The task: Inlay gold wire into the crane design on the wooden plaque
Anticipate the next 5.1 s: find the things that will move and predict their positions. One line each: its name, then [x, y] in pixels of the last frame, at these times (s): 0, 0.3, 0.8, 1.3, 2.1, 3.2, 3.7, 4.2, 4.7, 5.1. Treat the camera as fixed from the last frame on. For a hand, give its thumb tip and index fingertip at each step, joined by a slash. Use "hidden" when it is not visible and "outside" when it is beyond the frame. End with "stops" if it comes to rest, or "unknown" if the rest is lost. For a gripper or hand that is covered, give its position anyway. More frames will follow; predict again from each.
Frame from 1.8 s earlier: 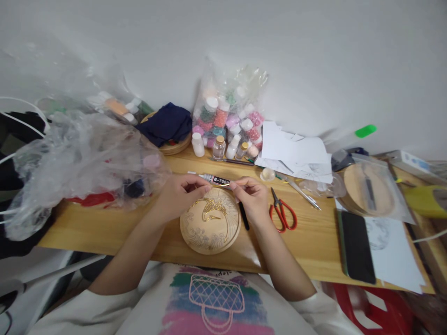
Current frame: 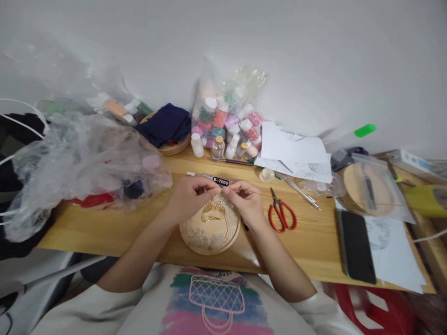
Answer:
left hand: [218, 189]/[219, 195] [219, 189]/[220, 195] [217, 187]/[216, 192] [217, 187]/[216, 193] [221, 188]/[222, 194] [217, 186]/[218, 191] [215, 187]/[217, 192] [213, 184]/[213, 187] [217, 182]/[216, 188] [224, 189]/[225, 193]
right hand: [222, 188]/[226, 192] [222, 188]/[227, 192] [227, 184]/[231, 190] [226, 185]/[230, 190] [223, 186]/[229, 189] [226, 186]/[230, 189] [227, 185]/[230, 189] [230, 184]/[232, 188] [227, 185]/[232, 190] [224, 189]/[229, 191]

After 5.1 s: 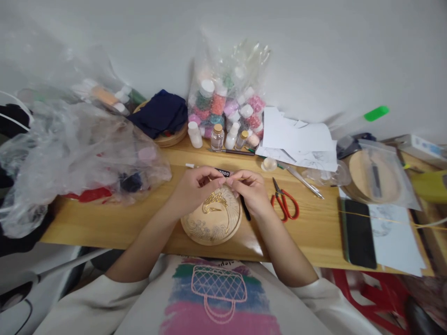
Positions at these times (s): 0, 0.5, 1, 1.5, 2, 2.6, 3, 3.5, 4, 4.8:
thin gold wire: [226, 180] [225, 179] [224, 180] [223, 178] [220, 176] [224, 181] [224, 180] [223, 178] [215, 181] [240, 177]
left hand: [224, 180]/[225, 184] [222, 180]/[223, 187] [219, 180]/[221, 186] [215, 178]/[216, 184] [210, 172]/[210, 177] [222, 180]/[223, 186] [220, 181]/[221, 187] [217, 180]/[214, 186] [204, 184]/[202, 190] [183, 217]/[182, 204]
right hand: [224, 180]/[230, 182] [224, 179]/[230, 183] [226, 178]/[231, 181] [228, 176]/[232, 181] [229, 175]/[232, 180] [224, 179]/[229, 183] [222, 180]/[228, 183] [228, 176]/[233, 181] [227, 177]/[232, 182] [239, 179]/[244, 182]

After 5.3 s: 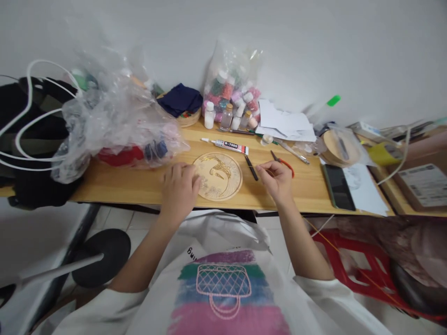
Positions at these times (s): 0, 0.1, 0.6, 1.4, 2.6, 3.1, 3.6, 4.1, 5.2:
thin gold wire: [256, 167] [258, 168] hidden hidden [227, 188] [227, 181] [229, 198] [230, 191] [233, 190]
round wooden plaque with crane design: [217, 176] [217, 176] [217, 176] [217, 176] [219, 176] [221, 171] [225, 168] stops
left hand: [197, 176]/[195, 168] [202, 184]/[197, 171] [199, 186]/[200, 173] [259, 219]/[254, 190] [215, 193]/[216, 202] [213, 191]/[216, 200] [223, 200]/[219, 210] [227, 194]/[228, 200] [222, 191]/[225, 196]
right hand: [256, 166]/[259, 172] [258, 167]/[259, 173] [309, 134]/[305, 136] [284, 127]/[281, 134] [242, 190]/[242, 183] [234, 192]/[238, 193] [238, 190]/[234, 189] [236, 191]/[231, 191] [242, 191]/[241, 193]

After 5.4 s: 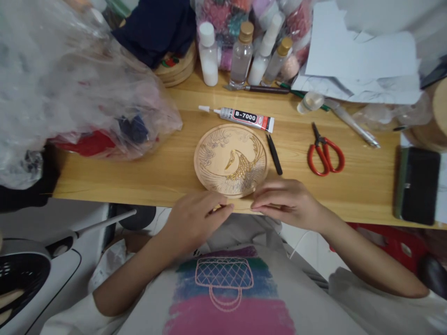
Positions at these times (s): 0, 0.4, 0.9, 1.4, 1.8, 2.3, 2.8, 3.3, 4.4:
thin gold wire: [242, 207] [240, 194] [240, 185] [228, 183] [229, 185] [230, 185] [231, 186] [232, 186] [234, 185]
black tweezers: [275, 154] [275, 154] [275, 154] [275, 154] [279, 152] [292, 172] [282, 214] [301, 200] [270, 188]
left hand: [227, 205]/[224, 211] [223, 197]/[225, 200] [219, 187]/[221, 192] [216, 187]/[221, 190] [220, 190]/[224, 192] [222, 189]/[224, 193] [225, 191]/[226, 194] [227, 192]/[229, 195] [231, 193]/[232, 196]
right hand: [256, 210]/[254, 213] [256, 198]/[252, 198] [268, 176]/[266, 179] [278, 153]/[280, 153] [283, 161]/[279, 158] [288, 174]/[290, 162] [292, 207]/[291, 193] [280, 191]/[266, 182] [256, 183]/[248, 179]

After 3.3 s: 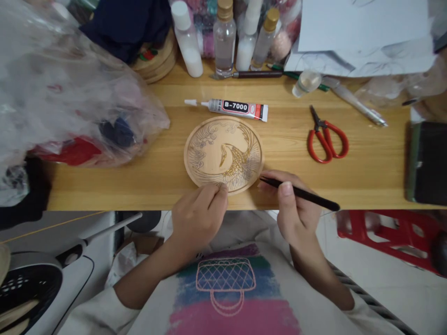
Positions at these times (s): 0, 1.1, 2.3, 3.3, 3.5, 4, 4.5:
thin gold wire: [228, 183] [230, 182] [226, 175] [226, 172] [228, 170] stops
black tweezers: [300, 193] [258, 179] [262, 176] [273, 174] [276, 166] stops
left hand: [223, 190]/[225, 193] [227, 191]/[229, 194] [216, 181]/[225, 182] [210, 173]/[221, 175] [215, 174]/[224, 174] [219, 176]/[227, 175] [220, 177]/[229, 177]
right hand: [277, 185]/[262, 176] [252, 178]/[243, 174] [254, 178]/[241, 174] [254, 181]/[251, 172] [256, 176]/[252, 168] [258, 175]/[255, 167] [259, 175]/[254, 168]

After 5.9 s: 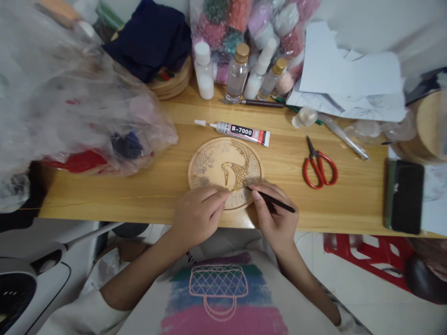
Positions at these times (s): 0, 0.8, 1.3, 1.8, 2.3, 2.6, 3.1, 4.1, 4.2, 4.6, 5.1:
thin gold wire: [233, 190] [231, 190] [231, 191] [232, 191] [232, 191] [232, 192] [232, 191] [231, 178] [231, 178] [234, 175] [235, 174]
left hand: [224, 197]/[232, 196] [223, 193]/[229, 195] [224, 196]/[229, 198] [227, 197]/[230, 198] [226, 197]/[231, 198] [226, 197]/[230, 198] [226, 196]/[231, 198] [227, 172]/[225, 177] [227, 171]/[225, 176] [227, 167]/[229, 173] [228, 164]/[230, 172]

